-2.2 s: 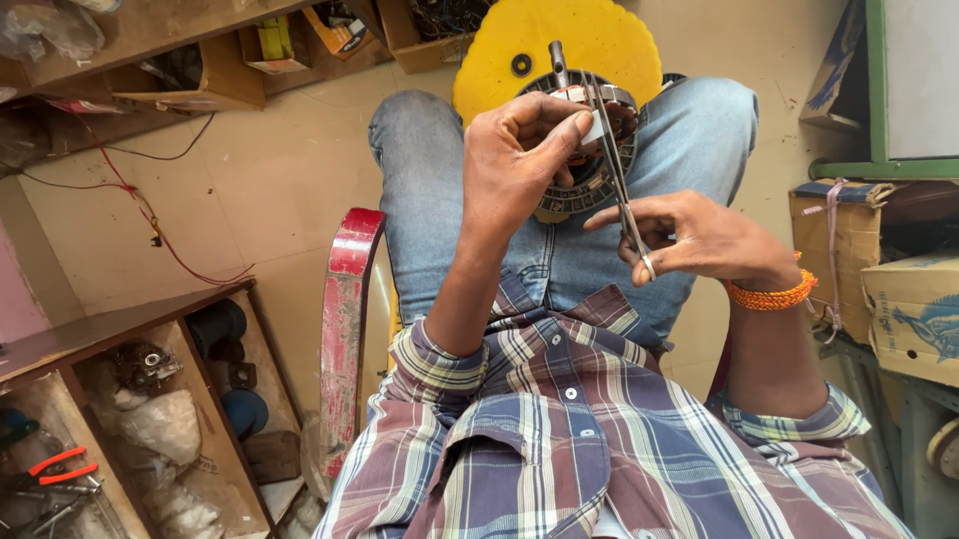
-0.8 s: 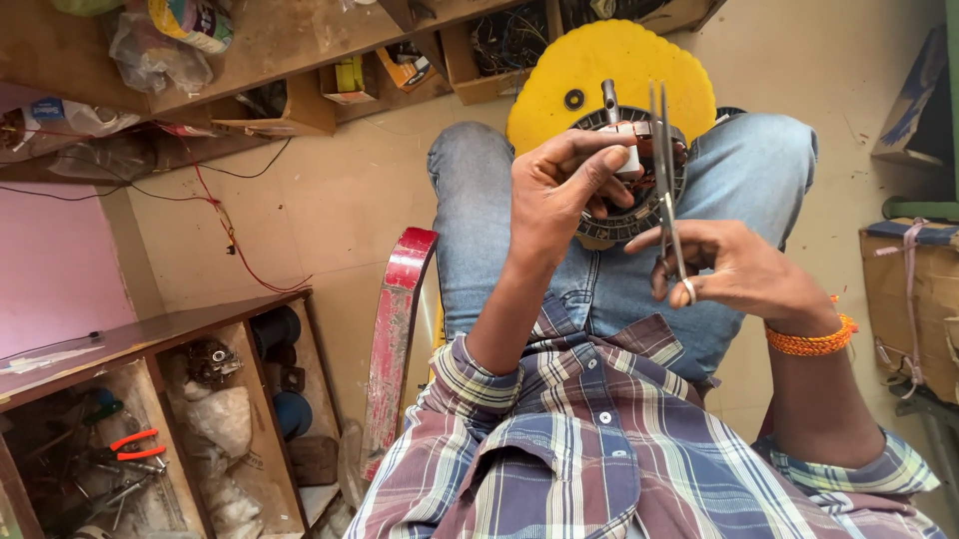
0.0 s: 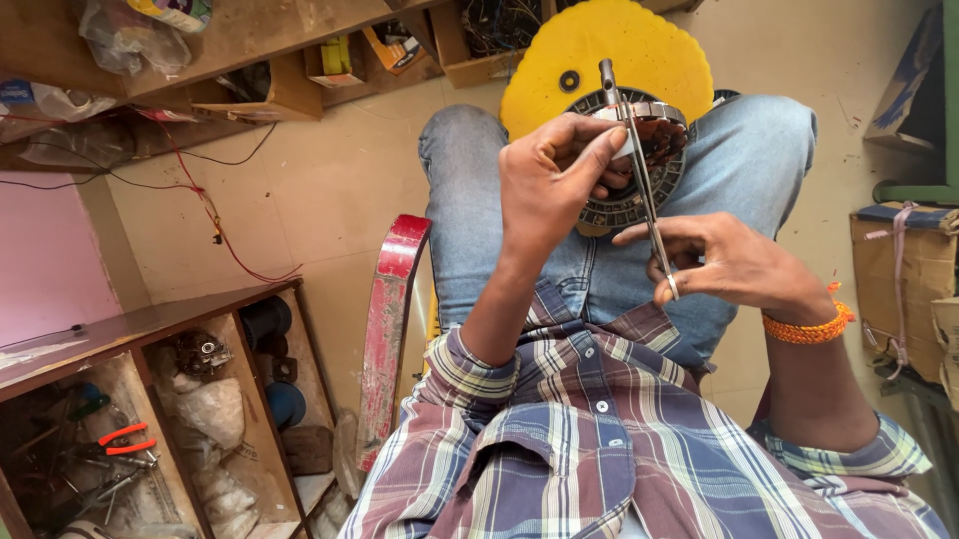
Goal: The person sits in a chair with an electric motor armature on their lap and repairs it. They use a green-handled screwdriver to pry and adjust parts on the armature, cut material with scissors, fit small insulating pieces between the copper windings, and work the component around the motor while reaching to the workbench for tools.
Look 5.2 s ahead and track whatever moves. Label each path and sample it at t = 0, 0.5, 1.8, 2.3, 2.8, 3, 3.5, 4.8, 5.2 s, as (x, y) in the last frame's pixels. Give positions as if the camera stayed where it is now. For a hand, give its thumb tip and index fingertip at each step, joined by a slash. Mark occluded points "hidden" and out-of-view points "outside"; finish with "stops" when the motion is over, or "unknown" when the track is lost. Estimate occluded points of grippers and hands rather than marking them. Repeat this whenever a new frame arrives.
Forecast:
metal scissors: (646, 195) (672, 169) (647, 203) (650, 201) (660, 198) (696, 194) outside outside outside
small white insulating paper piece: (619, 138) (610, 133) (623, 143) (630, 142) (634, 136) (634, 128) (516, 100) (594, 181) (588, 188)
left hand: (615, 134)/(619, 125) (605, 128)/(611, 94) (612, 142)/(614, 132) (621, 141)/(624, 130) (624, 135)/(627, 129) (614, 120)/(619, 114) (513, 104)/(508, 97) (586, 186)/(587, 182) (583, 185)/(586, 186)
right hand: (653, 304)/(619, 243) (660, 273)/(636, 227) (651, 314)/(611, 242) (654, 313)/(618, 242) (668, 298)/(636, 245) (688, 256)/(665, 215) outside (606, 191)/(609, 181) (598, 196)/(603, 186)

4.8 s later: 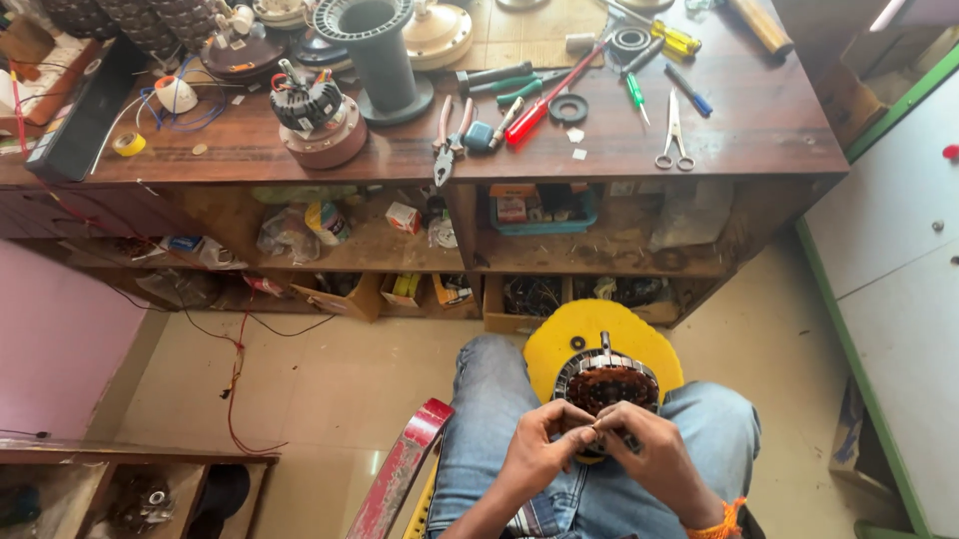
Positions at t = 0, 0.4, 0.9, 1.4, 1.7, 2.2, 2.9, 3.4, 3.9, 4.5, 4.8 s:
left hand: (587, 428)/(587, 426) (584, 428)/(586, 430) (592, 421)/(589, 410) (607, 422)/(601, 410) (591, 407)/(596, 399) (580, 418)/(580, 416) (593, 430)/(591, 431) (593, 423)/(589, 426) (585, 418)/(582, 416) (588, 412)/(584, 410) (585, 405)/(586, 404)
right hand: (602, 436)/(605, 427) (595, 437)/(600, 430) (598, 409)/(594, 409) (607, 414)/(608, 383) (599, 421)/(604, 394) (594, 422)/(591, 411) (606, 440)/(610, 428) (608, 433)/(608, 419) (600, 423)/(592, 414) (598, 414)/(591, 408) (595, 412)/(593, 402)

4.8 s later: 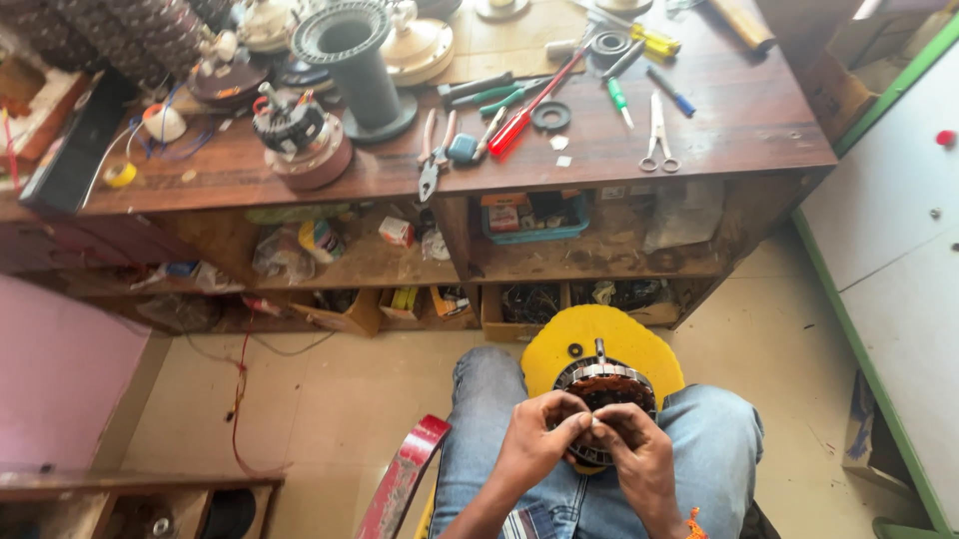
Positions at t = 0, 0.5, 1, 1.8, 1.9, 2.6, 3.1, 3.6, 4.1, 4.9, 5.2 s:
small white insulating paper piece: (592, 418) (586, 434) (562, 486) (645, 392) (645, 395) (638, 404) (653, 410) stops
copper-wound motor armature with shaft: (605, 388) (605, 388) (605, 388) (617, 391) stops
left hand: (584, 415)/(586, 414) (581, 447)/(582, 429) (556, 489)/(549, 484) (626, 421)/(623, 368) (625, 415)/(626, 367) (634, 420)/(631, 380) (635, 421)/(632, 377) (630, 423)/(637, 387) (633, 423)/(637, 389) (646, 420)/(638, 370) (648, 419)/(637, 372)
right hand: (595, 422)/(593, 412) (592, 432)/(591, 437) (571, 489)/(567, 491) (655, 395)/(659, 393) (654, 397)/(656, 394) (653, 406)/(652, 400) (663, 406)/(662, 402) (662, 411)/(660, 403) (656, 413)/(656, 404) (654, 414)/(645, 402) (668, 411)/(655, 403)

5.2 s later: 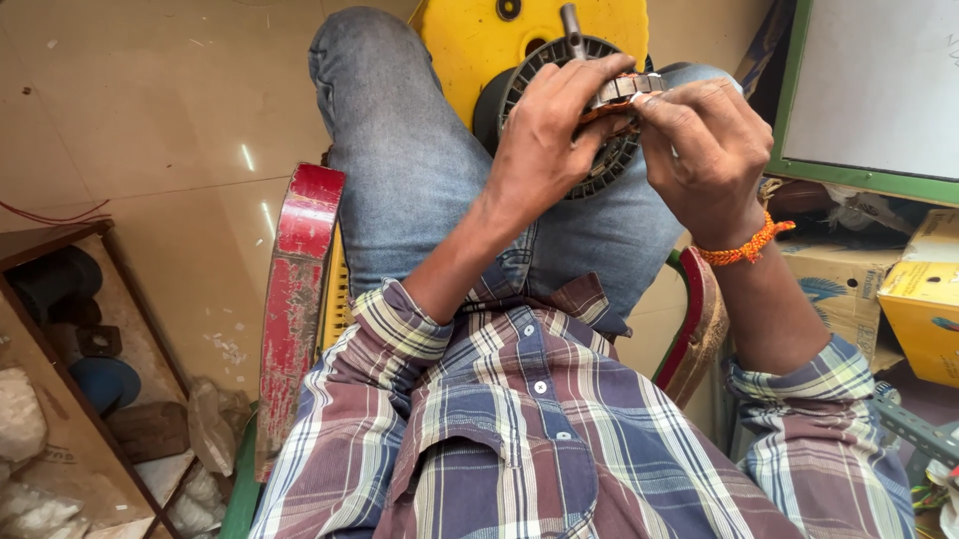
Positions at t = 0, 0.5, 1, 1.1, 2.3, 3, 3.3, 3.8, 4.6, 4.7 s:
small white insulating paper piece: (638, 97) (694, 96) (652, 101) (646, 104) (635, 116) (631, 107) (636, 107) (644, 110) (623, 107) (611, 114)
copper-wound motor armature with shaft: (611, 94) (611, 106) (605, 102) (605, 101) (606, 110) (601, 106) (601, 103) (602, 112) (604, 96) (595, 103)
left hand: (619, 119)/(626, 46) (627, 125)/(641, 63) (617, 124)/(626, 64) (617, 125)/(629, 65) (612, 132)/(628, 77) (610, 123)/(623, 74) (617, 116)/(625, 73) (616, 124)/(626, 78) (609, 125)/(621, 70) (604, 133)/(616, 72)
right hand: (653, 106)/(647, 100) (689, 92)/(707, 91) (664, 88)/(671, 88) (660, 94)/(664, 93) (643, 113)/(656, 103) (640, 114)/(639, 107) (651, 111)/(638, 103) (649, 118)/(653, 112) (617, 108)/(652, 68) (605, 117)/(634, 69)

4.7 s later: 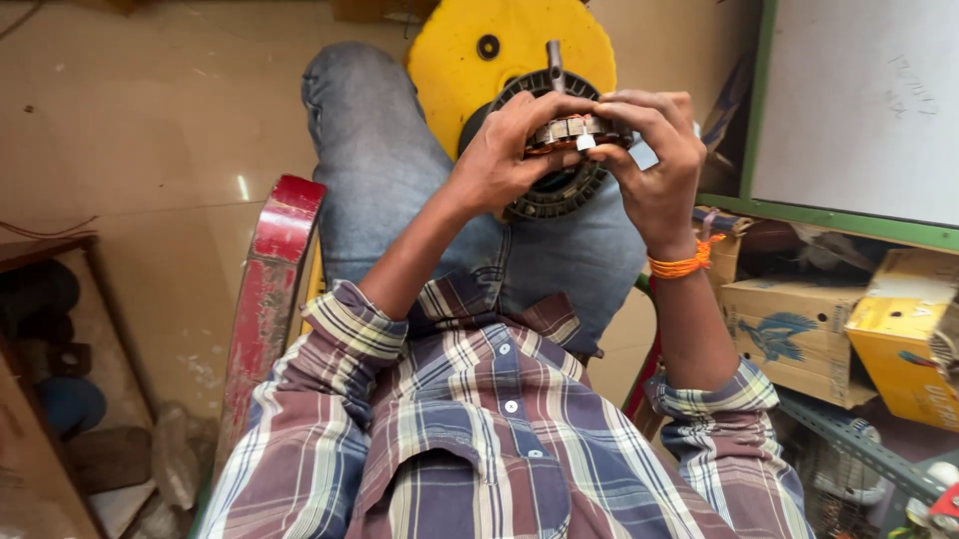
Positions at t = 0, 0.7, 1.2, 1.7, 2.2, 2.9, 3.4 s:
small white insulating paper piece: (586, 142) (576, 133) (575, 131) (574, 194) hidden hidden hidden
copper-wound motor armature with shaft: (571, 132) (564, 127) (561, 126) (562, 178) (564, 194) (562, 181) (560, 189)
left hand: (581, 162)/(592, 104) (579, 144)/(556, 105) (576, 136)/(552, 114) (575, 200)/(559, 151) (582, 233)/(560, 188) (573, 223)/(554, 172) (572, 225)/(555, 186)
right hand: (580, 144)/(607, 100) (582, 143)/(591, 93) (575, 131)/(585, 92) (576, 195)/(590, 158) (589, 226)/(599, 178) (584, 218)/(597, 168) (574, 225)/(583, 180)

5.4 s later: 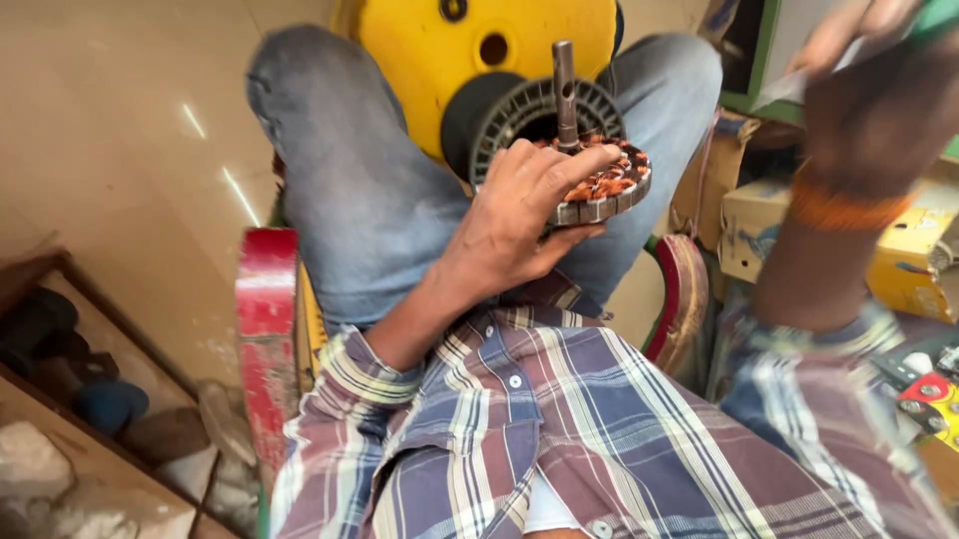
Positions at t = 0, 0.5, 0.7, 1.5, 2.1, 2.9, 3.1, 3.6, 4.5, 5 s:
copper-wound motor armature with shaft: (584, 177) (546, 160) (540, 156) (539, 151) (540, 153) (540, 150) (538, 152) (539, 150) (533, 105) (532, 97)
green-handled screwdriver: (907, 37) (702, 146) (693, 144) (664, 169) (667, 173) (653, 165) (649, 153) (660, 148) (674, 70) (657, 32)
left hand: (591, 233)/(606, 155) (559, 202)/(561, 154) (554, 192)/(554, 144) (557, 187)/(556, 122) (560, 191)/(563, 130) (561, 187)/(564, 132) (562, 188)/(566, 140) (560, 179)/(566, 127) (550, 123)/(546, 73) (545, 110)/(535, 56)
right hand: (922, 68)/(915, 10) (657, 169)/(727, 102) (644, 157)/(727, 90) (599, 157)/(636, 147) (599, 164)/(627, 157) (591, 157)/(605, 149) (591, 156)/(599, 142) (594, 143)/(612, 131) (613, 92)/(638, 63) (590, 64)/(609, 45)

